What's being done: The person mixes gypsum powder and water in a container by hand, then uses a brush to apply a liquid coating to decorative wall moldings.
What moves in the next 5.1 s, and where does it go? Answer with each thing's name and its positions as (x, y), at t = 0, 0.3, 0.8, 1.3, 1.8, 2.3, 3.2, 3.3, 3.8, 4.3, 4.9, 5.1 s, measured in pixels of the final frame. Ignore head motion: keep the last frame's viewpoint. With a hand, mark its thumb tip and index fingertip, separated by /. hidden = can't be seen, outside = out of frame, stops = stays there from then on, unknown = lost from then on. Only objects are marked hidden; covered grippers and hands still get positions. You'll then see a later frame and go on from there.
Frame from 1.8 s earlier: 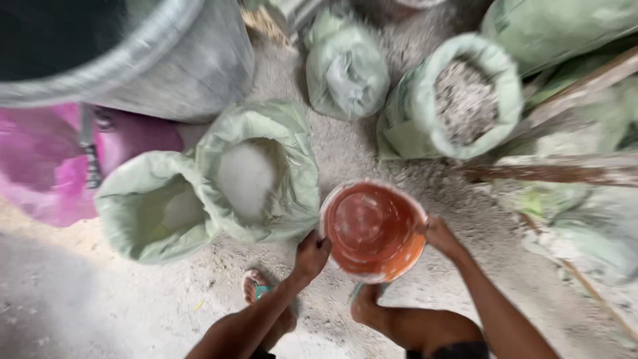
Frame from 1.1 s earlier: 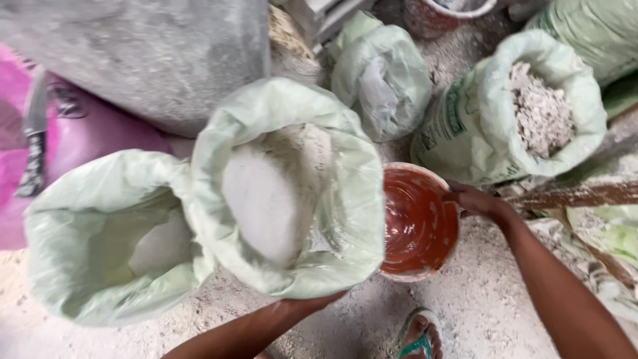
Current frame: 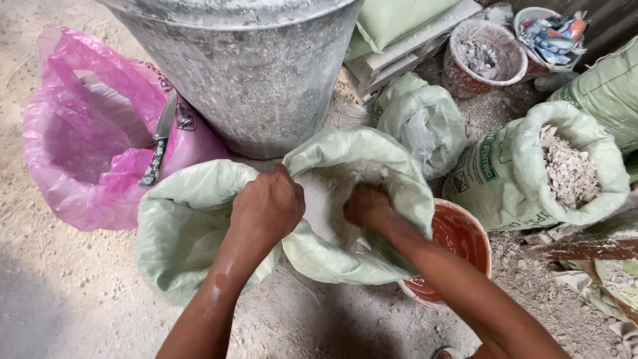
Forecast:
left hand: (293, 195)/(278, 189) (305, 186)/(290, 190) (306, 183)/(300, 197) (313, 181)/(308, 192) (314, 178)/(308, 190) (318, 179)/(314, 192) (306, 167)/(300, 173) (305, 167)/(300, 173) (298, 170)/(297, 176) (302, 170)/(299, 174) (304, 166)/(305, 177) (303, 173)/(305, 182)
right hand: (348, 211)/(358, 213) (320, 244)/(327, 242) (325, 227)/(318, 225) (319, 234)/(319, 229) (320, 224)/(336, 224) (321, 225)/(317, 238) (412, 206)/(395, 218) (449, 215)/(430, 226) (461, 233)/(446, 238) (435, 246)/(444, 240) (318, 219)/(315, 209) (311, 183)/(327, 194)

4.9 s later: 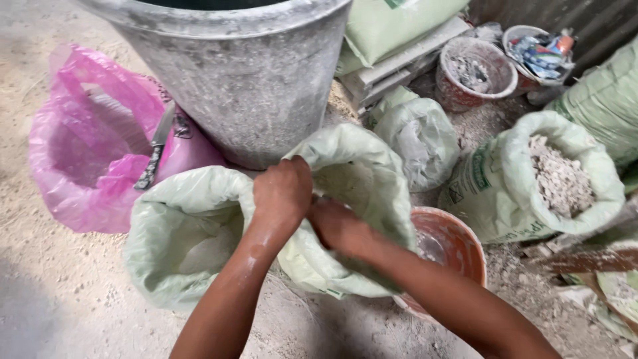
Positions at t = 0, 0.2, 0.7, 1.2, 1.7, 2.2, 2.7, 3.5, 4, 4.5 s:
open green sack of gypsum powder: (345, 209) (340, 214) (342, 220) (336, 220) (339, 221) (345, 219) stops
left hand: (295, 173)/(296, 185) (294, 180)/(297, 189) (292, 183)/(294, 191) (288, 182)/(289, 190) (295, 181)/(295, 190) (301, 181)/(294, 190) (305, 182)/(296, 189) (308, 181)/(296, 186) (310, 186)/(301, 189) (308, 179)/(296, 185)
right hand: (309, 226)/(307, 217) (304, 193)/(322, 205) (312, 244)/(313, 238) (347, 257)/(343, 244) (386, 262)/(380, 242) (448, 260)/(444, 239) (392, 229)/(389, 227) (303, 237)/(305, 240) (317, 268)/(316, 243) (338, 265)/(322, 251)

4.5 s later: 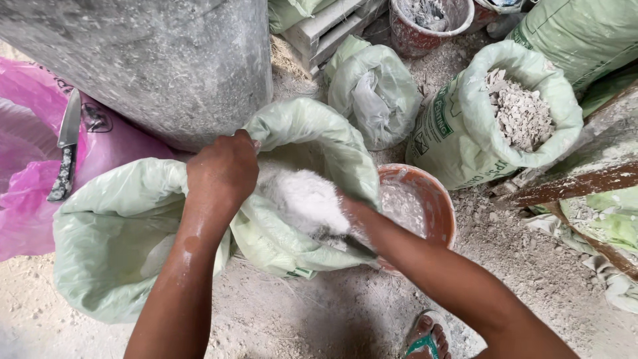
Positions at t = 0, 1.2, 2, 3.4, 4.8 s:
open green sack of gypsum powder: (305, 186) (305, 193) (300, 199) (304, 194) (304, 195)
left hand: (249, 150)/(240, 159) (247, 155)/(237, 164) (249, 168)/(238, 175) (257, 161)/(239, 163) (257, 166)/(246, 167)
right hand: (309, 234)/(291, 222) (411, 204)/(420, 196) (276, 225)/(288, 220) (408, 215)/(399, 225) (290, 208)/(279, 219)

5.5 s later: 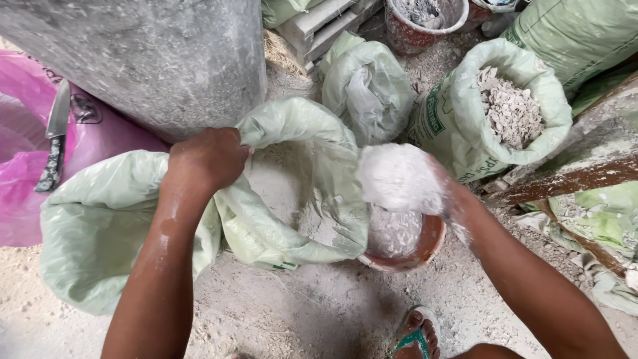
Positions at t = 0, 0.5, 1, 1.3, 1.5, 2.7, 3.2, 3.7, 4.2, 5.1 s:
open green sack of gypsum powder: (293, 183) (292, 186) (293, 184) (294, 183) (295, 182) (295, 182) (298, 182) (293, 185) (295, 182) (278, 160)
left hand: (247, 153)/(236, 154) (250, 152)/(234, 156) (243, 146)/(237, 156) (237, 147)/(236, 156) (237, 149)/(236, 161) (240, 149)/(235, 160) (248, 150)/(235, 158) (246, 151)/(233, 158) (245, 147)/(234, 155) (193, 140)/(183, 120)
right hand: (413, 181)/(397, 180) (399, 206)/(396, 198) (394, 197)/(406, 199) (284, 208)/(292, 204) (261, 216)/(272, 214) (279, 183)/(272, 197) (382, 190)/(367, 194) (394, 220)/(403, 217) (394, 199)/(393, 188) (387, 142)/(382, 132)

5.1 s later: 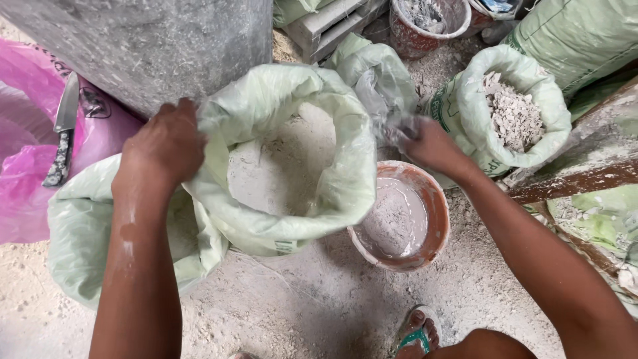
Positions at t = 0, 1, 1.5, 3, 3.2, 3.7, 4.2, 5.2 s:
orange plastic bucket: (399, 215) (395, 225) outside hidden hidden hidden hidden hidden
open green sack of gypsum powder: (283, 160) (488, 54) (488, 54) (488, 54) (488, 54) (488, 54) (488, 54) hidden
left hand: (202, 138)/(191, 117) (358, 249)/(356, 246) outside unknown
right hand: (394, 144)/(388, 134) (437, 208)/(438, 219) outside unknown

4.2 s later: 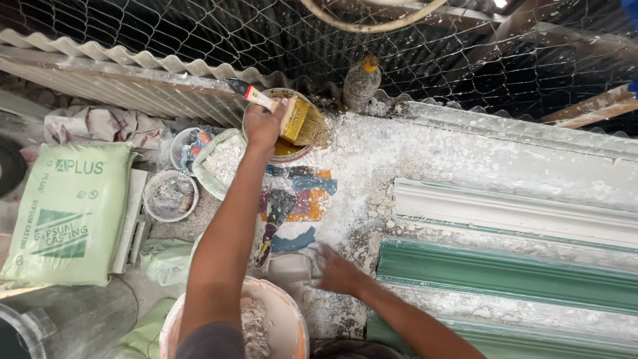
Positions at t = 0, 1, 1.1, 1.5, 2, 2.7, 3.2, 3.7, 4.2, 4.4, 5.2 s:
wide paintbrush with wooden handle: (284, 113) (277, 114) (270, 108) (361, 211) outside (345, 344) (477, 355) outside outside outside outside
left hand: (288, 109)/(284, 110) (283, 130)/(280, 132) (279, 126)/(277, 123) (388, 224)/(376, 207) outside (332, 352)/(347, 341) outside/(467, 352) outside outside outside outside
right hand: (315, 295)/(314, 261) (349, 277)/(359, 260) (362, 282)/(368, 271) (455, 350)/(452, 336) outside outside outside outside outside outside outside

